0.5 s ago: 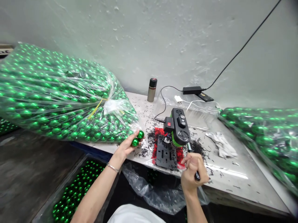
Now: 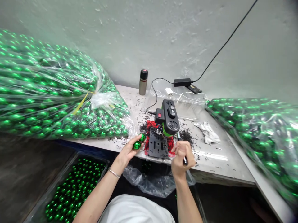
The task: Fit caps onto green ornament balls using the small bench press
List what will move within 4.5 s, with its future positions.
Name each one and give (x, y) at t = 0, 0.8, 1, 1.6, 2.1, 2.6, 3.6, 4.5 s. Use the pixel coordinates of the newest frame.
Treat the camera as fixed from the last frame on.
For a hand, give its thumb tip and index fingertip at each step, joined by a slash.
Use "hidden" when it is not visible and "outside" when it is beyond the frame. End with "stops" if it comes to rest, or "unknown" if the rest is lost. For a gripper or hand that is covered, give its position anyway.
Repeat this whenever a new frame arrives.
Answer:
shiny green ornament ball: (142, 138) (149, 139) (153, 140) (160, 144) (159, 143) (160, 143) hidden hidden
shiny green ornament ball: (137, 146) (142, 149) (147, 150) hidden hidden hidden (148, 152) (145, 143)
press lever with black handle: (183, 153) (185, 150) (187, 148) (187, 149) (176, 157) (179, 156) (184, 151) (184, 152)
left hand: (142, 136)/(141, 136) (150, 138)/(150, 138) (155, 141)/(153, 137) (161, 146)/(160, 139) (161, 147)/(160, 140) (162, 146)/(160, 139) (151, 150)/(152, 147) (145, 141)/(146, 141)
right hand: (181, 146)/(174, 153) (183, 144)/(177, 153) (184, 141)/(178, 147) (184, 142)/(178, 153) (176, 155)/(170, 159) (179, 152)/(173, 158) (182, 145)/(176, 153) (182, 145)/(176, 155)

